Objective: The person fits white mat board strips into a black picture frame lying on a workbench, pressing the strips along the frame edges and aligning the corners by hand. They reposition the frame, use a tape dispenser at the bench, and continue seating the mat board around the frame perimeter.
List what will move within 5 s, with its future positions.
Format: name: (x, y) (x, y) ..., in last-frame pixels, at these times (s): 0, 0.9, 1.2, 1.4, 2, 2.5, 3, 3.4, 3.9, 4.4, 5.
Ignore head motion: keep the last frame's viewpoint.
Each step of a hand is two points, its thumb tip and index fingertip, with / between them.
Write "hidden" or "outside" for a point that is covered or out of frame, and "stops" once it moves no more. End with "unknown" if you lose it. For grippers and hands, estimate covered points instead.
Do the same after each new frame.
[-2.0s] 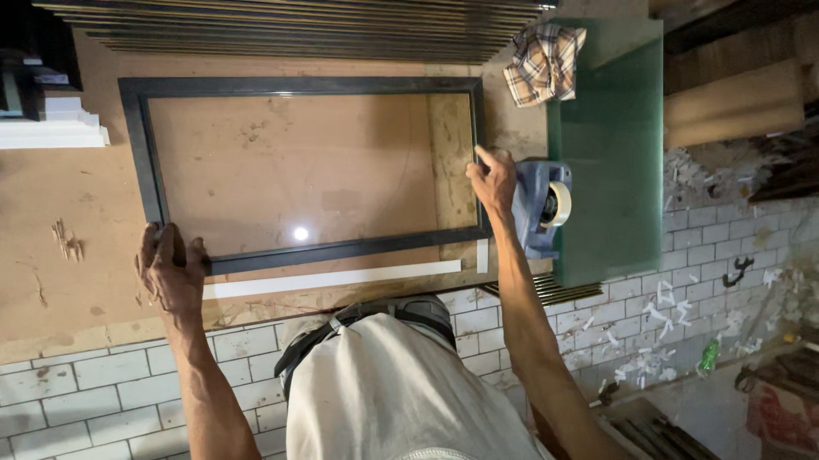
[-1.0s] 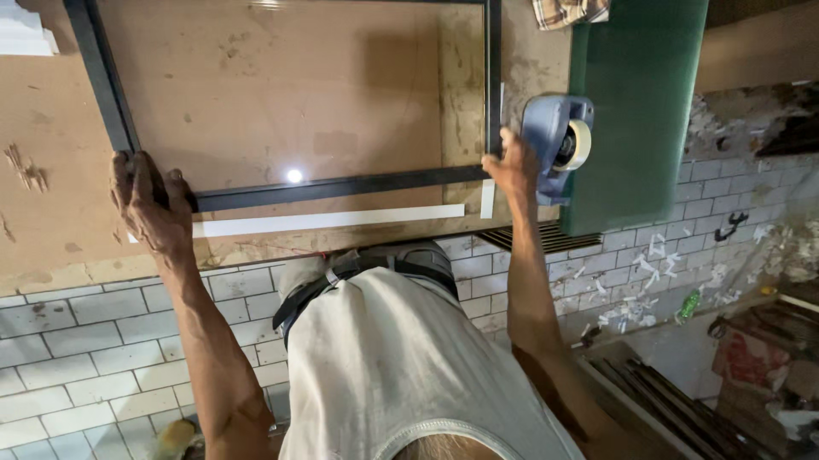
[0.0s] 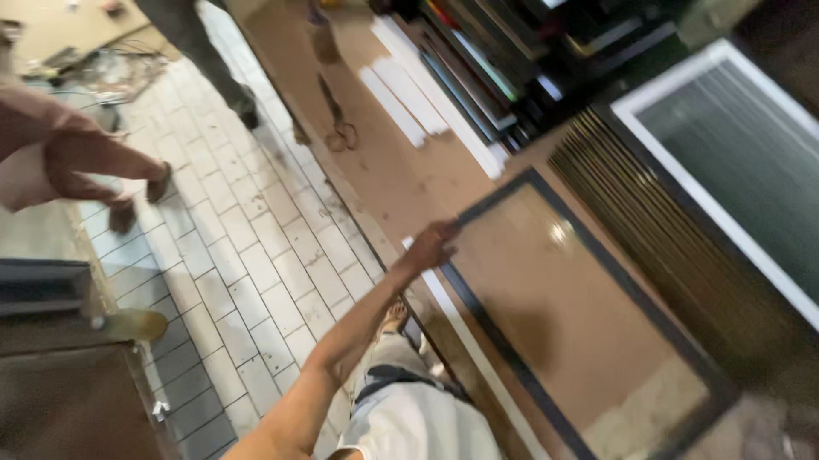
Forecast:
black picture frame with glass: (582, 326) (562, 321) (567, 320) (572, 322) stops
long white mat strip: (473, 351) (473, 351) (473, 351) (473, 351) (469, 367) (476, 376) (475, 367) (471, 357) (513, 350) (500, 349) (509, 358)
left hand: (463, 246)/(470, 219) (443, 254)/(449, 233) (440, 251)/(446, 233) (443, 253)/(448, 243) (440, 354)/(451, 345) (441, 358)/(456, 347) (443, 350)/(456, 339) (447, 348)/(461, 336) (451, 260)/(454, 258) (427, 260)/(426, 259) (433, 330)/(441, 320)
right hand: (619, 382)/(627, 391) outside outside outside outside outside outside outside outside outside outside

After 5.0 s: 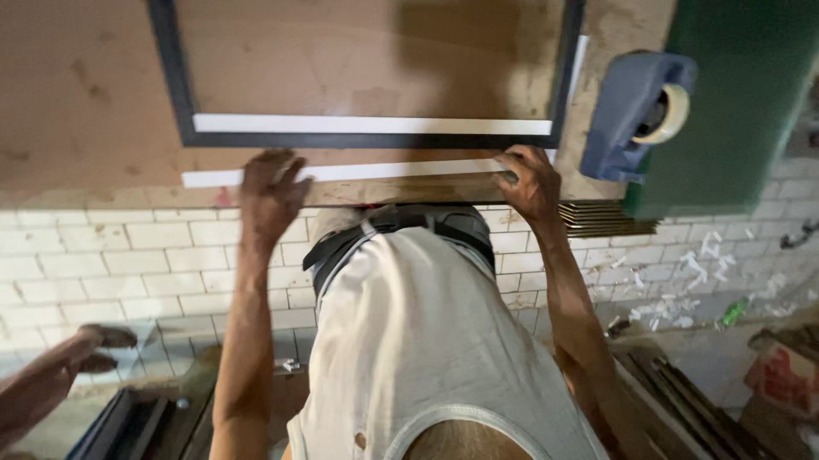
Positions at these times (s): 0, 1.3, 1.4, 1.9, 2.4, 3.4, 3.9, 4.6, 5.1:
long white mat strip: (352, 171) (82, 133) (117, 160) (159, 139) (248, 109) outside outside outside outside
short white mat strip: (573, 89) (573, 89) (573, 89) (573, 89) (573, 89) (573, 89) (573, 89) (629, 113) (756, 128)
left hand: (311, 177)/(302, 163) (177, 165)/(161, 142) (190, 174)/(179, 152) (202, 184)/(214, 146) (297, 105)/(293, 98) outside outside (358, 99)/(353, 62) (496, 144)/(504, 149)
right hand: (497, 177)/(501, 159) (244, 140)/(248, 141) (243, 138)/(249, 139) (381, 104)/(377, 101) (475, 103)/(476, 98) outside (535, 170)/(562, 160) (528, 169)/(543, 165) (553, 172)/(557, 167)

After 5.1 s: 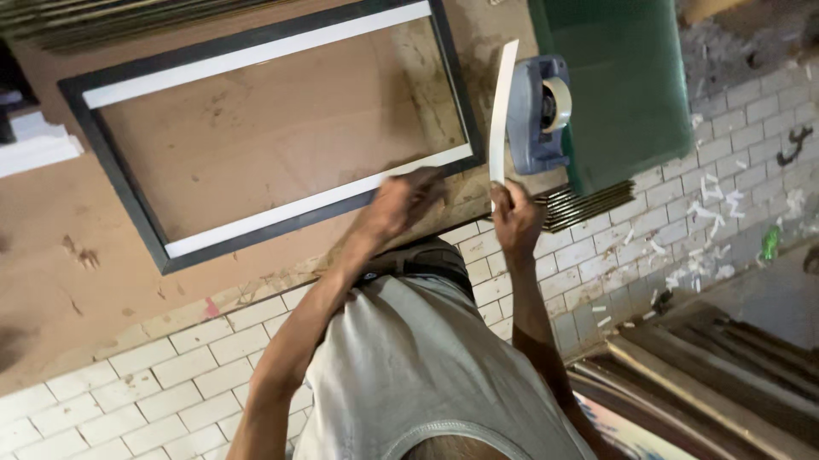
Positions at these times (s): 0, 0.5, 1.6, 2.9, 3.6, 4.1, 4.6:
short white mat strip: (499, 121) (470, 96) (440, 52) (483, 70) (482, 72) (490, 61) (490, 33)
left hand: (430, 181)/(440, 182) (452, 145)/(453, 143) (446, 103)/(437, 56) (440, 143)/(425, 63) (443, 142)/(419, 66) (449, 146)/(446, 89) (457, 146)/(462, 121)
right hand: (494, 186)/(496, 180) (466, 186)/(467, 163) (517, 195)/(522, 183) (549, 178)/(545, 163) (541, 189)/(550, 187) (481, 201)/(487, 180) (473, 198)/(475, 185)

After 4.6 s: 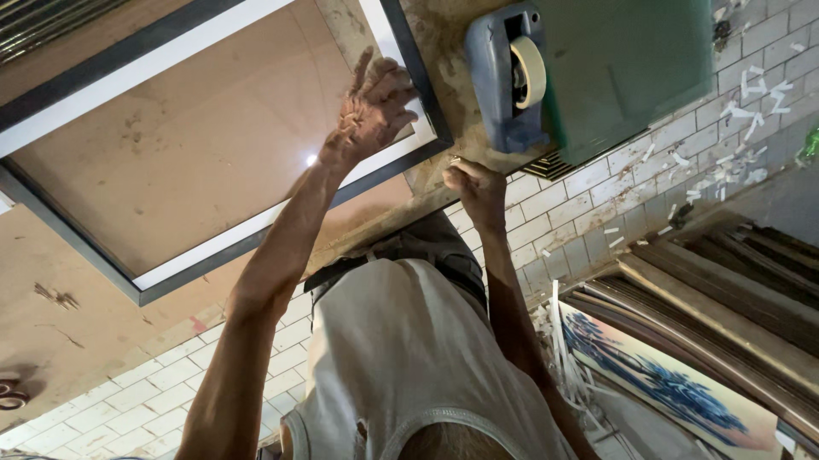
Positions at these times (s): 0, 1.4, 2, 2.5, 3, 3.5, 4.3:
left hand: (423, 116)/(424, 84) (420, 106)/(419, 92) (428, 116)/(420, 90) (432, 131)/(417, 87) (432, 138)/(414, 86) (444, 143)/(416, 79) (451, 155)/(419, 78)
right hand: (449, 170)/(450, 153) (425, 137)/(444, 111) (425, 138)/(444, 111) (427, 145)/(434, 133) (492, 203)/(498, 186) (546, 125)/(535, 113) (529, 151)/(525, 144)

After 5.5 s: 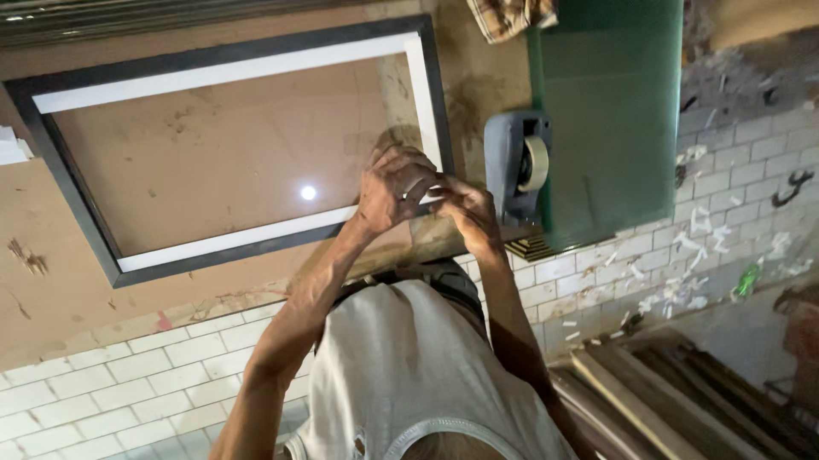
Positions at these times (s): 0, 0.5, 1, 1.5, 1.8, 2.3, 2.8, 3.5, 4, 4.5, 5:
short white mat strip: (422, 109) (427, 122) (428, 125) (428, 127) (427, 127) (426, 123) stops
left hand: (427, 181)/(431, 175) (388, 61)/(390, 26) (399, 77)/(418, 22) (413, 26)/(416, 27) (399, 27)/(413, 28) (399, 29)/(409, 26) (414, 34)/(412, 28) (407, 59)/(413, 51) (411, 67)/(417, 39) (413, 61)/(416, 25) (401, 65)/(389, 22)
right hand: (439, 203)/(433, 179) (409, 106)/(418, 60) (421, 117)/(415, 70) (418, 113)/(410, 69) (419, 115)/(410, 71) (419, 113)/(411, 71) (419, 123)/(413, 73) (417, 126)/(414, 77) (419, 123)/(412, 73) (419, 118)/(412, 70) (426, 118)/(420, 72)

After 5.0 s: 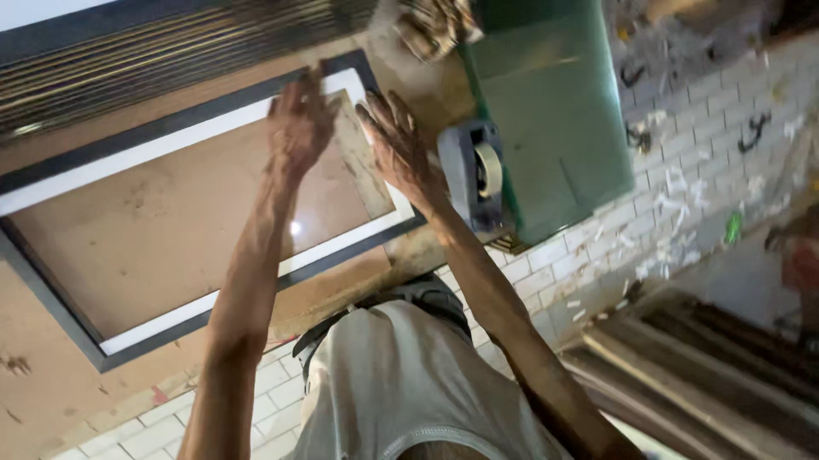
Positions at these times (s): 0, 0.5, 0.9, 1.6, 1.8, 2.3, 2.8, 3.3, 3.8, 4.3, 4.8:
piece of clear tape: hidden hidden hidden hidden hidden hidden hidden (187, 310) (180, 315) (163, 315) (120, 340)
left hand: (340, 99)/(318, 61) (333, 265)/(335, 255) (307, 282)/(309, 271) (346, 284)/(351, 273) (363, 280)/(366, 270) (370, 273)/(370, 267) (319, 307)/(318, 297) outside outside outside outside
right hand: (375, 145)/(357, 103) (507, 207)/(501, 200) (503, 204)/(501, 199) (496, 232)/(494, 224) (491, 230)/(489, 221) (496, 230)/(504, 224) (387, 289)/(391, 255) (213, 328)/(214, 309) (208, 340)/(203, 302) (183, 331)/(182, 288) (141, 358)/(139, 272)

